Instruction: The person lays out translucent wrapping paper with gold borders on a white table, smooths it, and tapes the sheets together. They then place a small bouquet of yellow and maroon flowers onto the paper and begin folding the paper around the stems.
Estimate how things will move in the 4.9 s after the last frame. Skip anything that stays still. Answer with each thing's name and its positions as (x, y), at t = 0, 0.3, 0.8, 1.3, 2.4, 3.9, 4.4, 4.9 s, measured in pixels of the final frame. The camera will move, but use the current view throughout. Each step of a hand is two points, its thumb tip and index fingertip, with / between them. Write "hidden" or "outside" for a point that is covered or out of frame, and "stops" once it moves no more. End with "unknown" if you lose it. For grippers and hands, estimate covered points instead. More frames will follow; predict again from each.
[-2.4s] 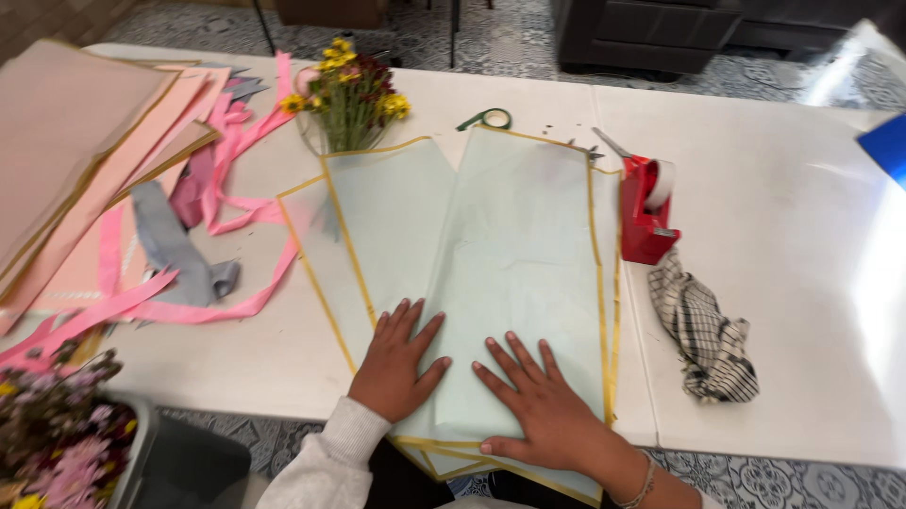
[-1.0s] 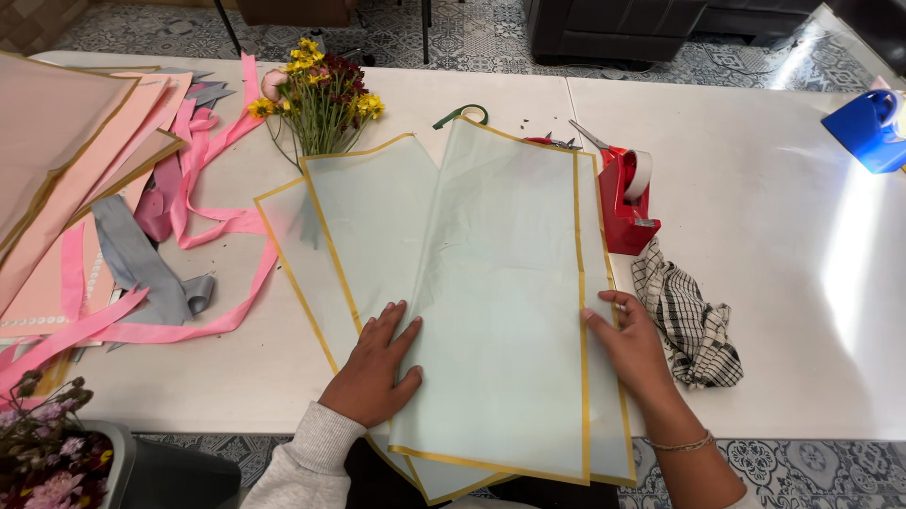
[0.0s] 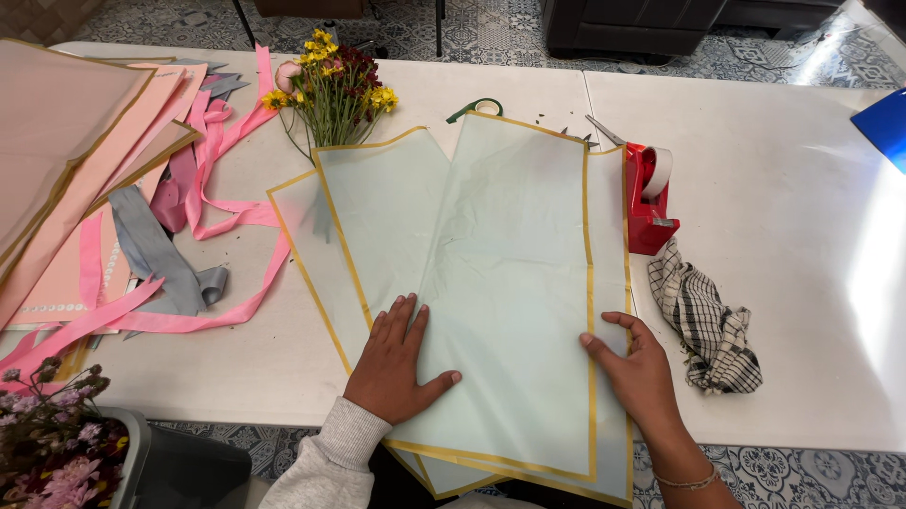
pale green gold-bordered wrapping sheet: (371, 252) (371, 252) (371, 252) (371, 252) (371, 252) (385, 246) (398, 254) (396, 254)
red tape dispenser: (648, 202) (648, 202) (648, 202) (648, 202) (648, 202) (659, 188) (673, 181) (671, 190)
left hand: (459, 375)/(425, 308) (466, 392)/(425, 324) (467, 374)/(420, 301) (483, 381)/(457, 303) (459, 335)/(434, 289) (482, 354)/(454, 293) (487, 354)/(465, 292) (488, 358)/(462, 297)
right hand: (586, 336)/(600, 320) (580, 349)/(602, 320) (577, 345)/(593, 336) (592, 323)/(585, 313) (565, 355)/(584, 327) (651, 227)/(686, 216) (654, 213)/(712, 190) (454, 294)/(437, 266)

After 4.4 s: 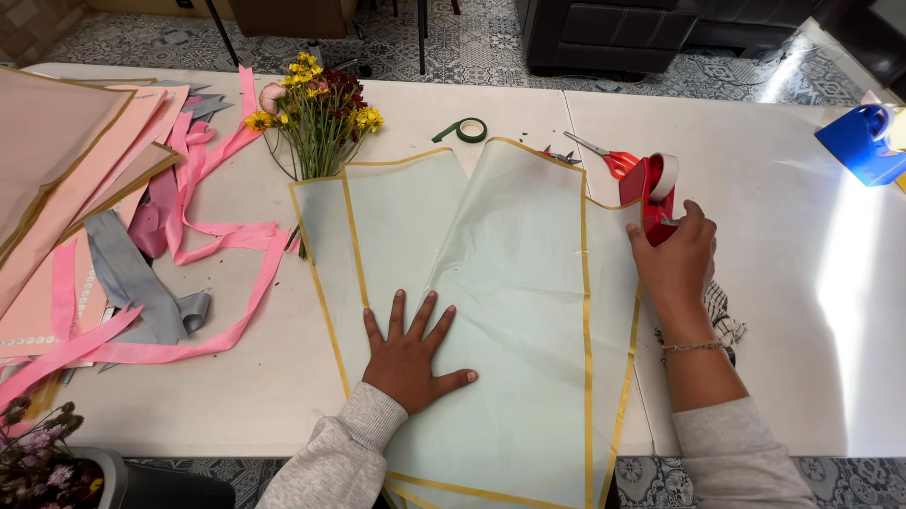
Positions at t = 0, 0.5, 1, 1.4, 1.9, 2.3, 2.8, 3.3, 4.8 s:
pale green gold-bordered wrapping sheet: (517, 325) (517, 324) (510, 328) (510, 324) (504, 311) (494, 318) (504, 322) stops
pale green gold-bordered wrapping sheet: (385, 276) (383, 276) (356, 293) (349, 287) (351, 263) stops
left hand: (477, 374)/(453, 311) (478, 379)/(451, 316) (477, 395)/(434, 323) (477, 411)/(432, 311) (476, 350)/(415, 279) (466, 376)/(406, 287) (465, 377)/(405, 287) (468, 374)/(406, 289) (471, 373)/(409, 288)
right hand: (636, 229)/(690, 207) (442, 314)/(424, 286) (420, 276)/(416, 232) (412, 275)/(417, 228) (410, 264)/(421, 218) (407, 269)/(418, 219) (438, 202)/(451, 171) (693, 208)/(686, 218) (677, 231)/(672, 236)

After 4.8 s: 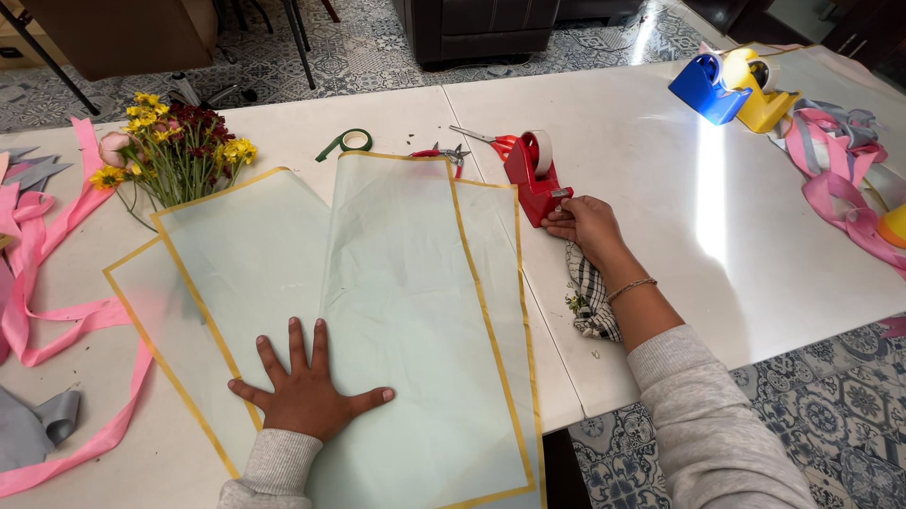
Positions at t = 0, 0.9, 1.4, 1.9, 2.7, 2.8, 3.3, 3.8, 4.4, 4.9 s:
piece of clear tape: (558, 197) (332, 298) (319, 296) (318, 294) (313, 291) (314, 293) (322, 284) stops
left hand: (396, 392)/(314, 322) (384, 398)/(310, 329) (379, 399)/(305, 330) (380, 400)/(306, 331) (378, 398)/(304, 330) (378, 399)/(305, 331) (380, 399)/(307, 328) (385, 398)/(313, 351) stops
right hand: (563, 203)/(560, 209) (329, 289)/(331, 290) (319, 293)/(324, 293) (314, 293)/(321, 290) (312, 291)/(327, 275) (311, 293)/(325, 275) (322, 282)/(333, 268) (324, 285)/(335, 267) (565, 181)/(561, 188) (564, 187)/(563, 187)

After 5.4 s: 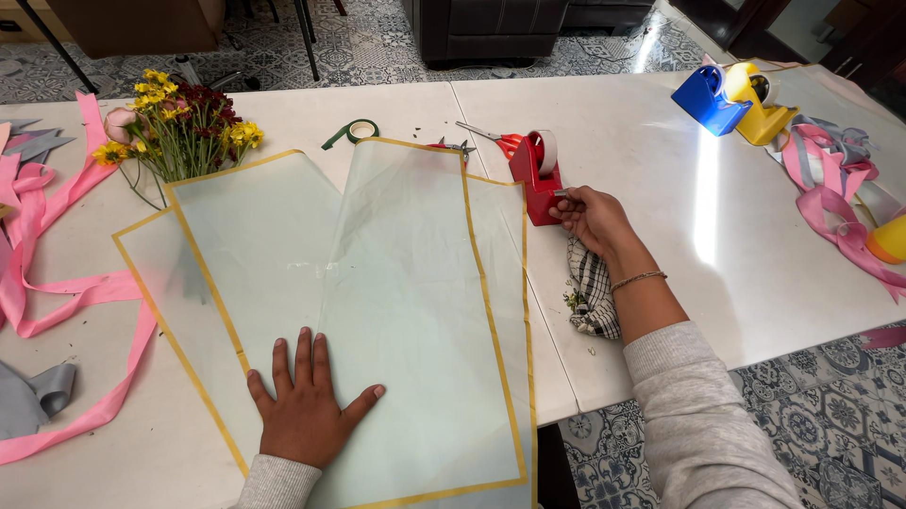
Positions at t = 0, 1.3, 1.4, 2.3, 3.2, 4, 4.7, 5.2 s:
pale green gold-bordered wrapping sheet: (418, 325) (418, 325) (418, 325) (418, 325) (418, 325) (418, 325) (430, 323) (436, 311)
pale green gold-bordered wrapping sheet: (243, 283) (243, 283) (243, 283) (243, 283) (243, 283) (243, 283) (243, 283) (270, 296)
piece of clear tape: (559, 197) (314, 312) (312, 312) (313, 318) (314, 314) (307, 318) (333, 316) hidden
left hand: (381, 389)/(316, 336) (375, 389)/(315, 341) (375, 389)/(315, 341) (374, 390)/(316, 342) (374, 391)/(315, 341) (376, 390)/(316, 341) (401, 387)/(328, 342) (404, 333)/(372, 288)
right hand: (570, 194)/(565, 198) (320, 309)/(320, 304) (318, 309)/(317, 305) (320, 310)/(324, 311) (327, 311)/(341, 310) (316, 316)/(340, 317) (460, 385)/(435, 335) (414, 398)/(402, 331)

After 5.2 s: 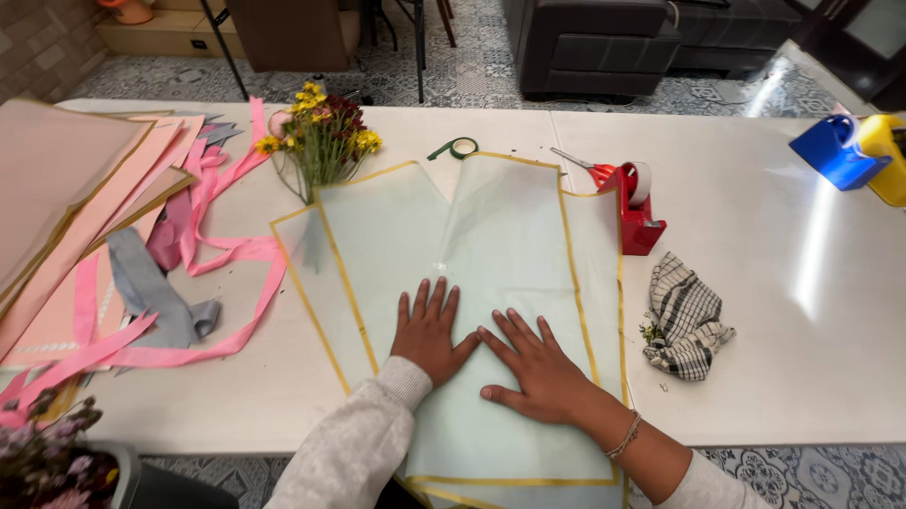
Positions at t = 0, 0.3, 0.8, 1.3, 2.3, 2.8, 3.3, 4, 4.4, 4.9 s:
left hand: (480, 333)/(456, 288) (481, 336)/(455, 290) (479, 337)/(455, 288) (480, 340)/(454, 291) (596, 300)/(566, 241) (593, 301)/(565, 240) stops
right hand: (482, 393)/(479, 330) (509, 374)/(515, 315) (582, 289)/(589, 273) (572, 252)/(575, 256) (581, 254)/(578, 255) (579, 253)/(577, 255) (578, 253)/(576, 253) (577, 250)/(572, 245) (574, 254)/(574, 252) (582, 247)/(579, 250)

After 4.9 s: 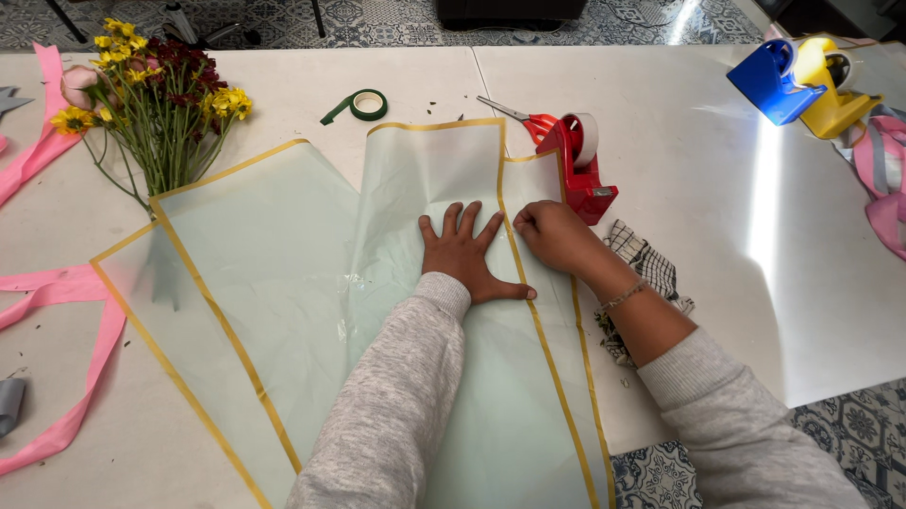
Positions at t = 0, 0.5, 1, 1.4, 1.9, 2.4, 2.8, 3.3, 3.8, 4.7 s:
left hand: (535, 295)/(500, 216) (538, 288)/(499, 208) (523, 255)/(492, 192) (524, 266)/(497, 205) (526, 270)/(498, 214) (524, 270)/(498, 213) (525, 270)/(496, 211) (527, 273)/(497, 212) (527, 272)/(497, 211) (527, 308)/(505, 247)
right hand: (523, 224)/(520, 226) (516, 233)/(515, 233) (517, 233)/(517, 235) (514, 232)/(515, 233) (515, 231)/(512, 234) (513, 232)/(507, 233) (515, 229)/(513, 222) (511, 228)/(513, 230) (512, 237)/(512, 238) (572, 267)/(576, 270)

